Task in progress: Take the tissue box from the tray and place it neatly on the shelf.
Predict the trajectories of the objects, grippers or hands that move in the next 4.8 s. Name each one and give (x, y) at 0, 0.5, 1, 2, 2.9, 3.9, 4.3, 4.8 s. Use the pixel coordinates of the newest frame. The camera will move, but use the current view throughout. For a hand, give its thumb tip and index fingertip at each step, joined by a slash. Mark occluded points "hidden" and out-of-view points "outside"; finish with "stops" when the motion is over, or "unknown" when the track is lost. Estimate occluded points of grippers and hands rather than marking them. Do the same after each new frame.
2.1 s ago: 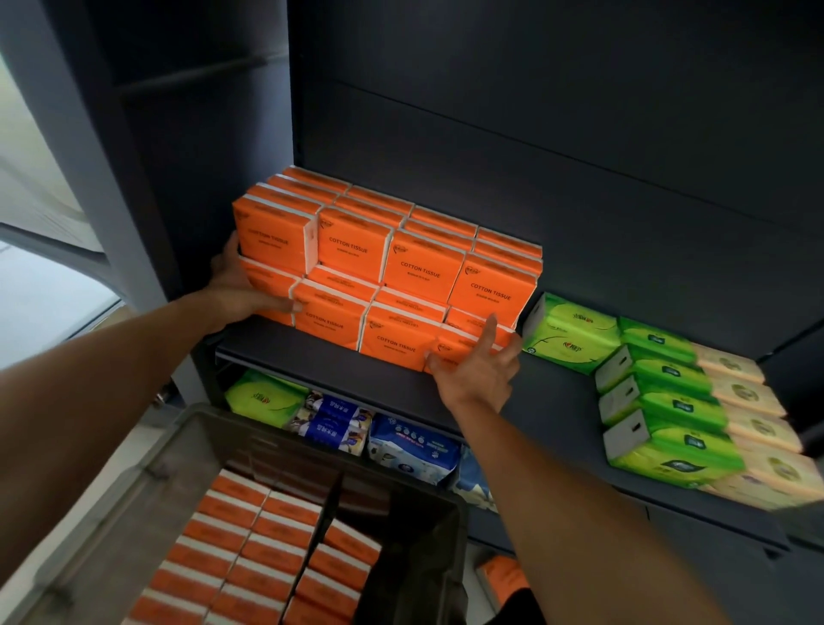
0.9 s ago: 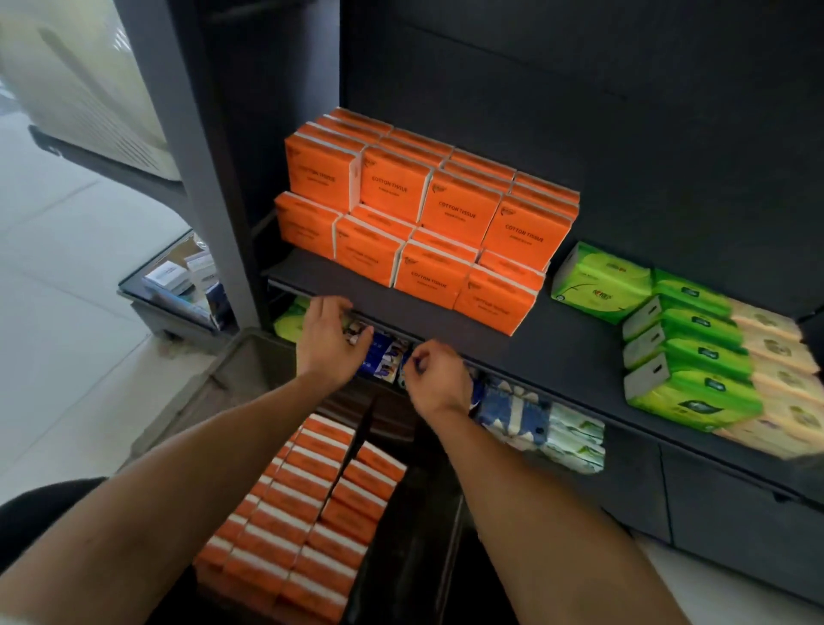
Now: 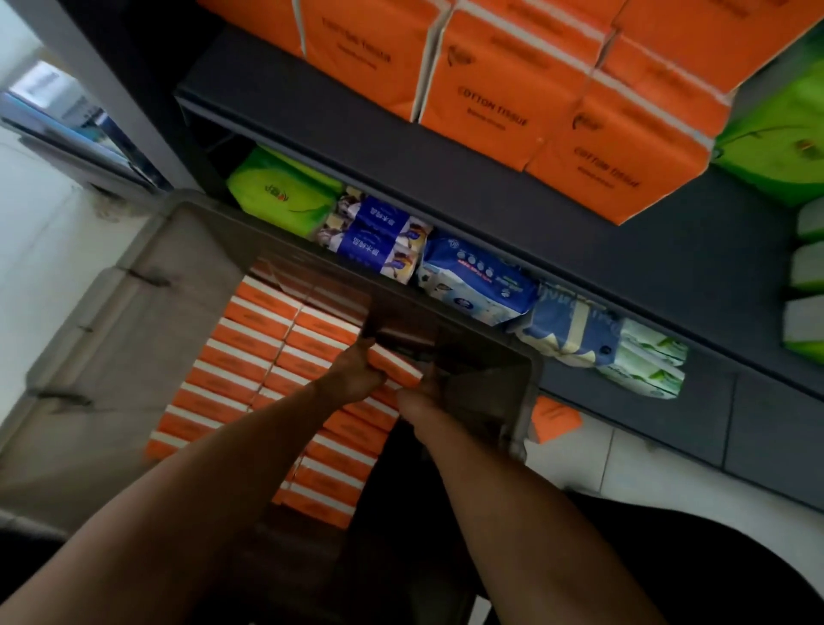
orange tissue pack: (394, 366) (390, 347) (364, 241) outside outside stops
orange tissue pack: (385, 394) (385, 394) (385, 394) (385, 394) (385, 394) (379, 388) (375, 383) (375, 336)
left hand: (383, 373)/(387, 347) (361, 339)/(366, 327) (322, 217)/(308, 186) outside (328, 21)/(335, 3) (377, 412)/(371, 378) (345, 387)/(344, 357) (344, 331)/(331, 304)
right hand: (376, 371)/(408, 360) (401, 356)/(416, 339) (386, 259)/(403, 226) outside (433, 86)/(431, 67) (365, 397)/(412, 380) (374, 399)/(416, 369) (399, 351)/(426, 308)

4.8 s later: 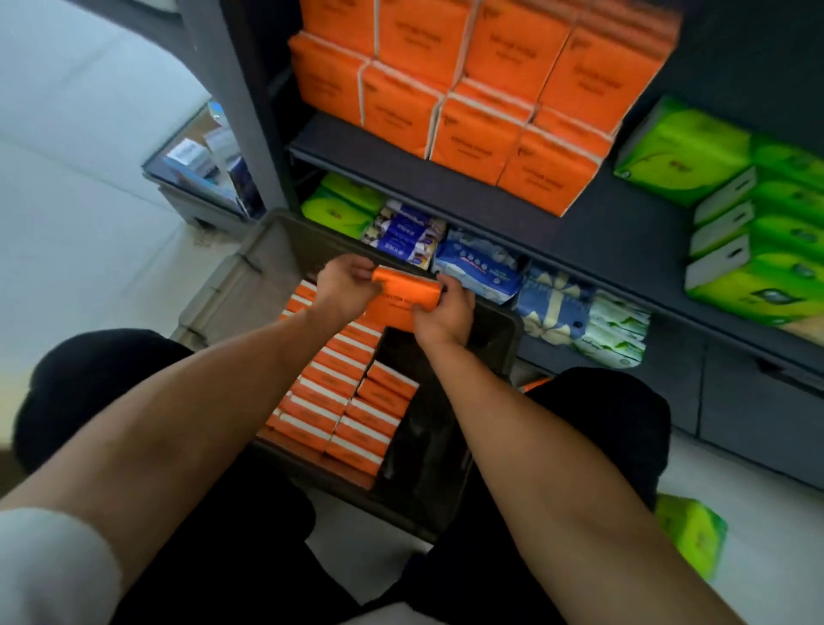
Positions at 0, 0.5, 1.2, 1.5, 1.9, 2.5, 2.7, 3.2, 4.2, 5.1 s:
orange tissue pack: (402, 298) (464, 133) (510, 60) (508, 57) (504, 65) stops
left hand: (382, 291)/(373, 273) (433, 114)/(422, 105) (470, 81)/(470, 50) (482, 91)/(480, 59) (478, 114)/(483, 104) (398, 342)/(401, 340) (378, 364)/(388, 355) (372, 385)/(373, 361) (378, 388)/(382, 376) (372, 382)/(382, 379)
right hand: (419, 303)/(437, 276) (471, 150)/(506, 108) (517, 77)/(552, 37) (518, 85)/(553, 30) (506, 138)/(518, 133) (412, 358)/(417, 350) (401, 381)/(406, 374) (379, 375)/(415, 373) (379, 396)/(396, 373) (375, 369)/(403, 369)

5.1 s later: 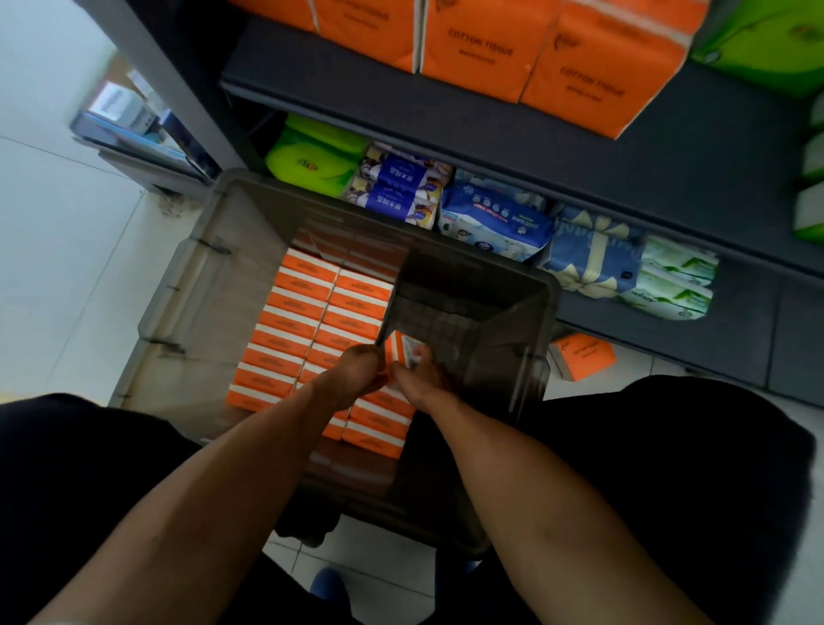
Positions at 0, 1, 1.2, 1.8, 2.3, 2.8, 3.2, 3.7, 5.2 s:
orange tissue pack: (402, 352) (465, 187) (532, 111) outside outside outside outside stops
orange tissue pack: (399, 378) (399, 378) (399, 378) (399, 378) (399, 378) (399, 378) (399, 378) (399, 378) (403, 347)
left hand: (381, 368)/(393, 364) (450, 199)/(430, 184) (503, 132)/(473, 129) (608, 21)/outside (588, 60)/(584, 42) (596, 79)/(586, 62) (551, 102)/(545, 91) (438, 255)/(440, 263) (377, 363)/(380, 374)
right hand: (383, 355)/(417, 344) (469, 195)/(468, 162) (541, 143)/(557, 68) outside outside outside outside (439, 257)/(438, 252) (382, 388)/(388, 364)

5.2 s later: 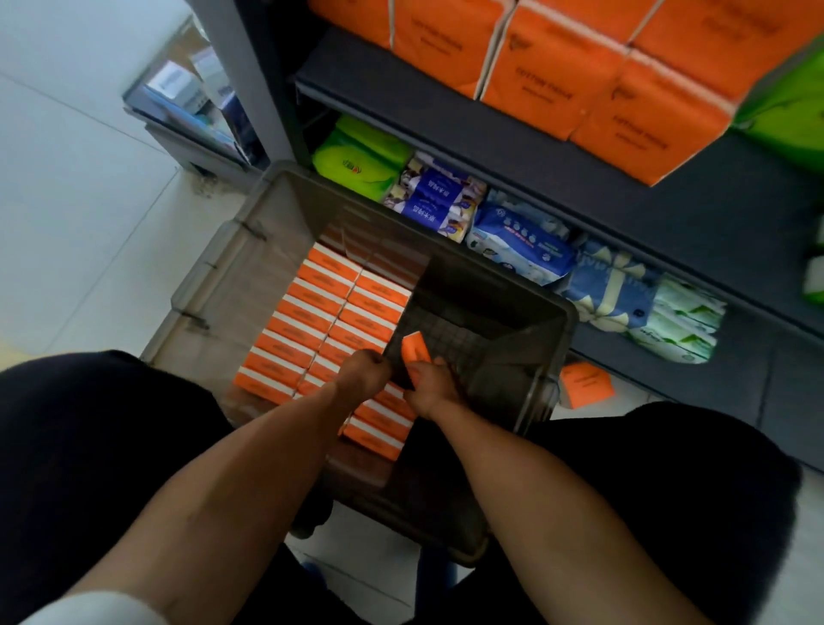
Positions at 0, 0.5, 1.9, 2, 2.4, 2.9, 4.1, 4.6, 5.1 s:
orange tissue pack: (416, 353) (413, 289) outside outside outside outside outside outside outside
left hand: (390, 364)/(392, 376) (419, 308)/(404, 297) outside outside outside outside outside outside (382, 76)/(393, 76)
right hand: (393, 389)/(400, 367) (421, 322)/(412, 298) outside outside outside outside outside outside (397, 73)/(402, 96)

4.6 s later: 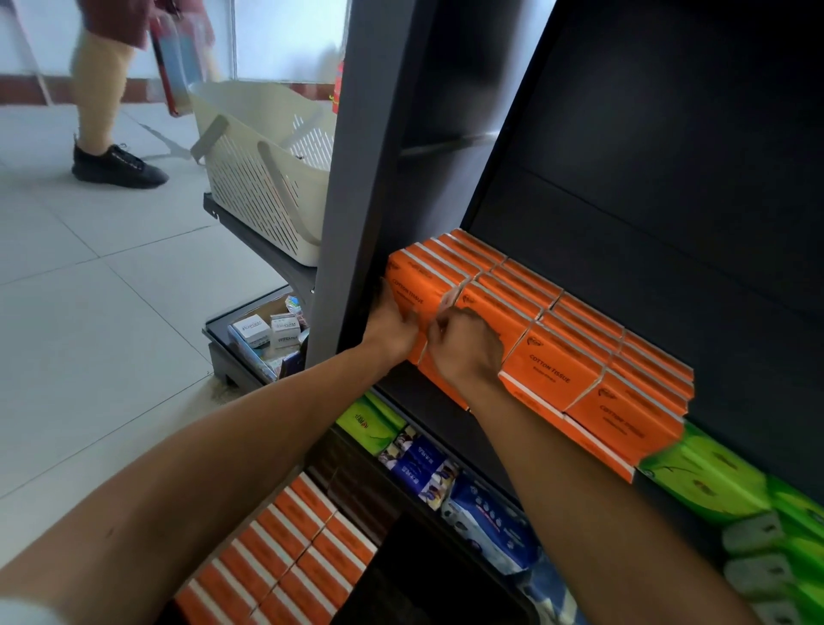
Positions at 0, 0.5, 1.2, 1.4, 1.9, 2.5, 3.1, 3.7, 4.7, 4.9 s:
orange tissue pack: hidden outside outside outside outside (363, 600) (457, 399) (474, 335) stops
left hand: (421, 306)/(391, 273) (416, 399)/(423, 399) outside outside outside (357, 621)/(351, 610) (456, 421)/(451, 413) (442, 342)/(413, 307) (422, 421)/(426, 412) (392, 508)/(400, 510)
right hand: (435, 317)/(440, 324) (428, 405)/(426, 414) outside outside outside (384, 622)/(388, 599) (477, 421)/(486, 385) (496, 352)/(497, 322) (442, 441)/(442, 425) (394, 540)/(396, 529)

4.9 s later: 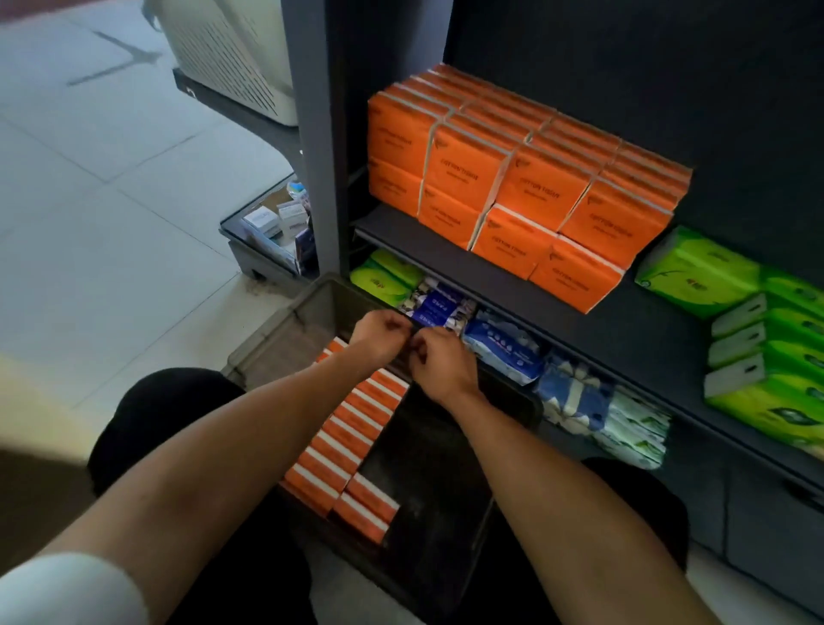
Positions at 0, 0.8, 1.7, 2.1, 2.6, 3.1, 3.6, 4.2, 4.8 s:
orange tissue pack: (372, 499) (369, 494) (420, 399) (468, 322) (536, 194) (524, 199) (523, 199) (531, 202) hidden
left hand: (407, 331)/(415, 332) (373, 444)/(371, 434) (397, 395)/(386, 375) (460, 321)/(448, 318) (501, 236)/(469, 222) (489, 241)/(486, 191) (489, 244)/(487, 200) (407, 399)/(417, 396) (380, 429)/(385, 428)
right hand: (411, 352)/(412, 346) (364, 526)/(373, 492) (429, 406)/(426, 407) (494, 335)/(487, 308) (561, 208)/(563, 167) (552, 210)/(552, 176) (548, 211)/(559, 160) (424, 396)/(420, 389) (360, 519)/(361, 513)

